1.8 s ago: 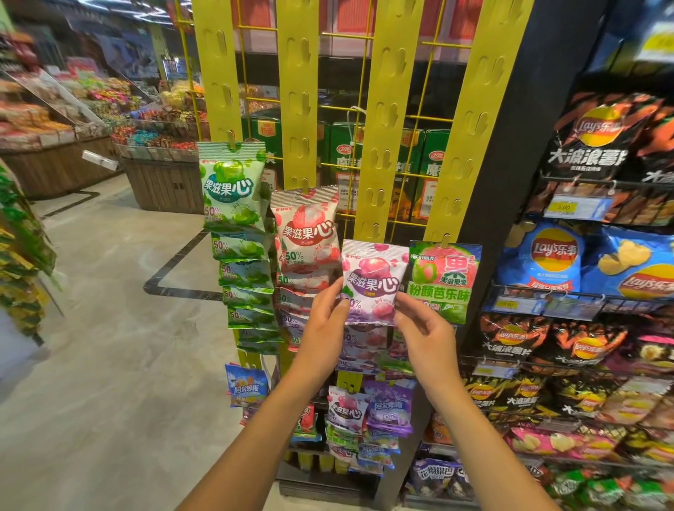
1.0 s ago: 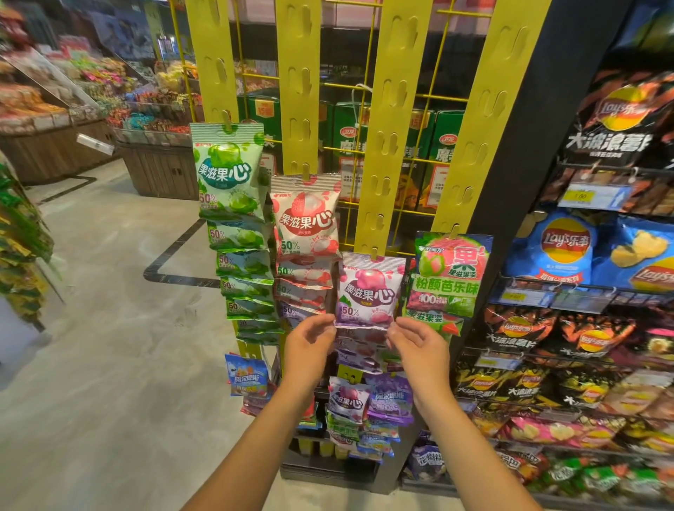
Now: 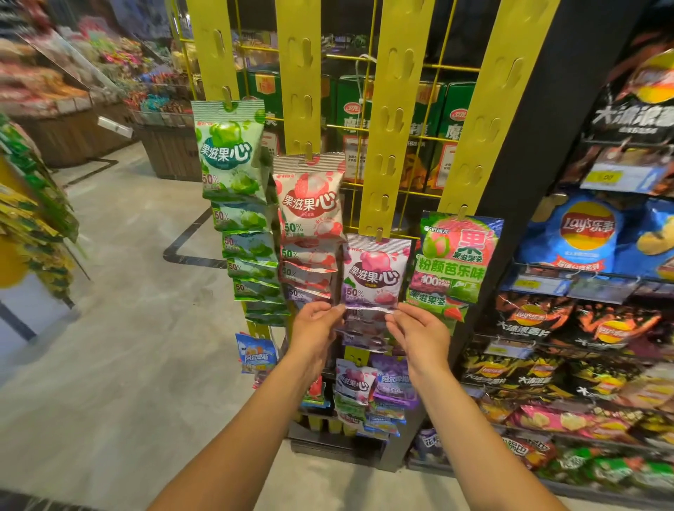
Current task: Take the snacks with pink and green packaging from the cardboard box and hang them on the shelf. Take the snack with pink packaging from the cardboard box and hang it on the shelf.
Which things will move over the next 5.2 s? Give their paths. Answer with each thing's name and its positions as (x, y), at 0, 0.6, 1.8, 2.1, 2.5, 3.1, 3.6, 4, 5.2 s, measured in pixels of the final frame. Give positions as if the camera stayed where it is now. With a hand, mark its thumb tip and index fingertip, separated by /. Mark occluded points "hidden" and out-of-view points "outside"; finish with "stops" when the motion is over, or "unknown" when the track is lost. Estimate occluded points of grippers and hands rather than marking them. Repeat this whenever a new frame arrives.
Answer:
left hand: (342, 309)/(334, 308) (331, 354)/(331, 329) outside outside outside outside outside outside outside
right hand: (396, 314)/(399, 306) (384, 346)/(396, 325) outside outside outside outside outside outside outside

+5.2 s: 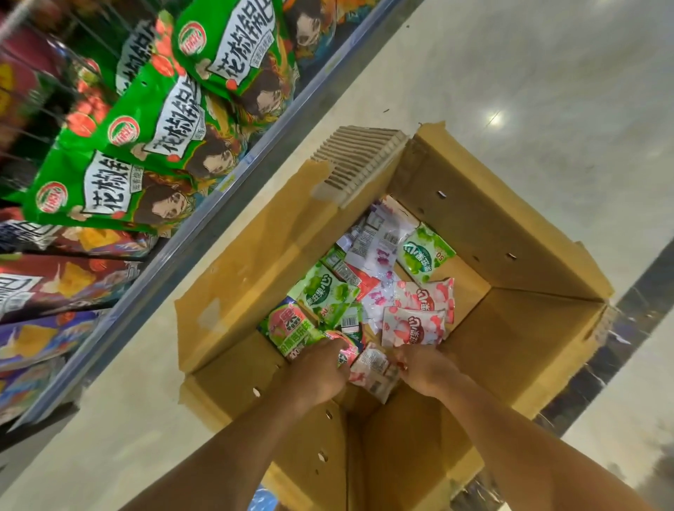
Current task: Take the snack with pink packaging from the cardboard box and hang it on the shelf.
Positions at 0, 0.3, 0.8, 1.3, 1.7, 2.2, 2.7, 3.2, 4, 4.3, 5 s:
pink peach gummy packet: (375, 372) (369, 378) (369, 350) (340, 334) (329, 328) (328, 328) hidden hidden hidden hidden hidden
purple and white gummy packet: (378, 241) (378, 241) (378, 241) (380, 242) (378, 251) (397, 235) hidden hidden hidden hidden hidden
left hand: (347, 363)/(347, 343) (346, 359)/(344, 343) (349, 335)/(357, 344) (340, 312)/(340, 316) (317, 298)/(324, 310) (317, 278)/(328, 298) unknown
right hand: (403, 368)/(397, 363) (384, 368)/(377, 354) (377, 355)/(383, 357) (402, 274)/(399, 265) (386, 243)/(397, 251) (443, 252)/(433, 249) unknown

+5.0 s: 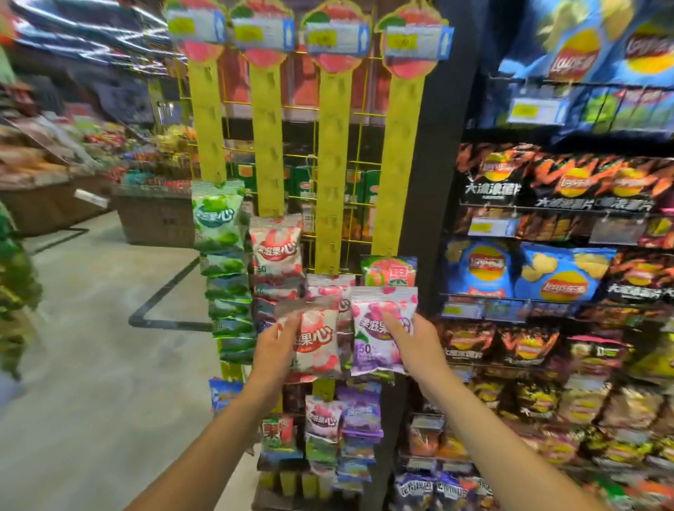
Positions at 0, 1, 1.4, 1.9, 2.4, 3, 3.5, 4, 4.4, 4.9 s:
pink peach gummy packet: (311, 338) (247, 331) (250, 334) (251, 337) (254, 339) (263, 313) (276, 231) (268, 210) (271, 222) (273, 223)
purple and white gummy packet: (382, 330) (333, 278) (335, 266) (336, 278) (332, 287) (325, 288) stops
left hand: (298, 313)/(314, 329) (235, 306)/(254, 324) (236, 309)/(255, 328) (238, 312)/(255, 330) (241, 315)/(258, 333) (251, 286)/(270, 303) (263, 223)/(273, 234) (254, 223)/(260, 217) (249, 244)/(260, 245) (250, 259)/(256, 266)
right hand: (381, 309)/(385, 306) (330, 258)/(357, 263) (325, 244)/(344, 258) (330, 257)/(358, 270) (324, 284)/(344, 313) (305, 311)/(313, 321) (291, 238)/(291, 249) (284, 208)/(283, 223) (286, 229)/(287, 244) (285, 245)/(292, 244)

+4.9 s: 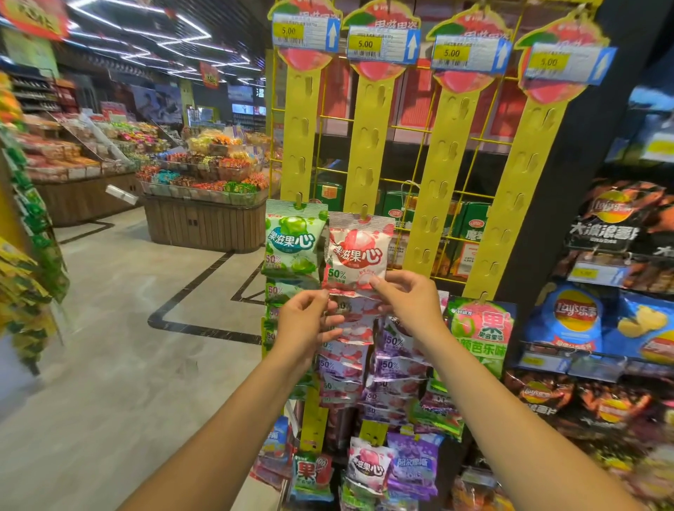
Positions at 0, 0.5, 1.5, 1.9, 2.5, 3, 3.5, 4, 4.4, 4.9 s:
left hand: (327, 291)/(332, 300) (335, 298)/(329, 308) outside outside outside outside outside outside outside outside
right hand: (370, 279)/(375, 278) (386, 280)/(391, 278) outside outside outside outside outside outside outside outside

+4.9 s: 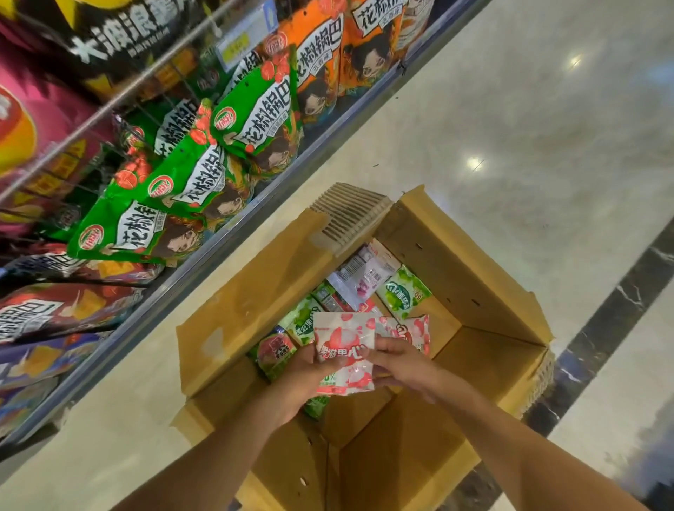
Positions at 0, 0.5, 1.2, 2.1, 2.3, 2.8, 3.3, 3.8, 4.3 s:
pink peach gummy packet: (344, 353) (315, 350) (319, 345) (291, 349) (192, 441) hidden hidden hidden hidden
pink peach gummy packet: (409, 333) (393, 337) (386, 361) (432, 351) (544, 494) hidden hidden hidden hidden
left hand: (350, 356)/(344, 349) (321, 353)/(315, 348) (322, 350)/(321, 345) (294, 379)/(287, 351) outside/(157, 461) unknown
right hand: (360, 353)/(359, 361) (397, 346)/(395, 317) (397, 362)/(405, 341) (448, 370)/(450, 350) outside unknown

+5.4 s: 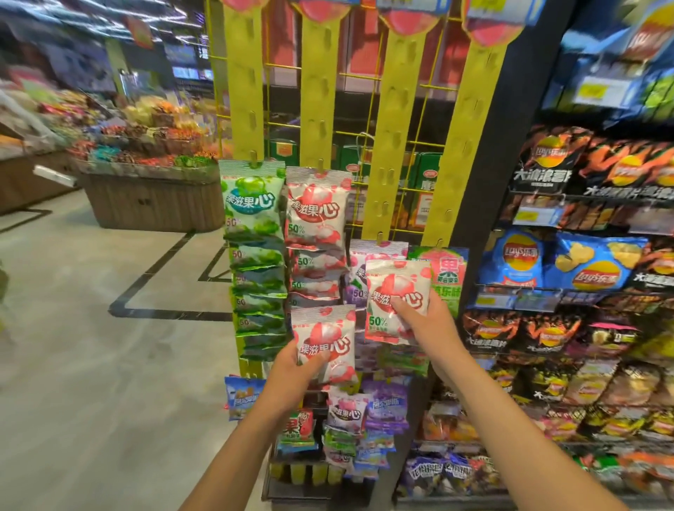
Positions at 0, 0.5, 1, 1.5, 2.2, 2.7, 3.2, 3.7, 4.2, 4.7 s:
pink peach gummy packet: (324, 345) (310, 339) (303, 345) (298, 352) (299, 296) (313, 156) (321, 124) (321, 154) (324, 116) (322, 135)
pink peach gummy packet: (397, 301) (323, 167) (302, 171) (293, 172) stops
left hand: (334, 343)/(323, 334) (314, 342)/(308, 330) (305, 352)/(301, 339) (301, 355)/(297, 343) (300, 302)/(297, 292) (315, 161)/(313, 155) (325, 124)/(321, 136) (324, 151)/(321, 159) (328, 115)/(323, 123) (323, 136)/(312, 148)
right hand: (393, 295)/(399, 288) (330, 167)/(339, 166) (316, 173)/(322, 177) (313, 199)/(320, 199) (334, 234)/(341, 238) (350, 157)/(337, 176) (345, 130)/(344, 137) (341, 167)/(341, 167) (346, 130)/(348, 132) (344, 151)/(345, 151)

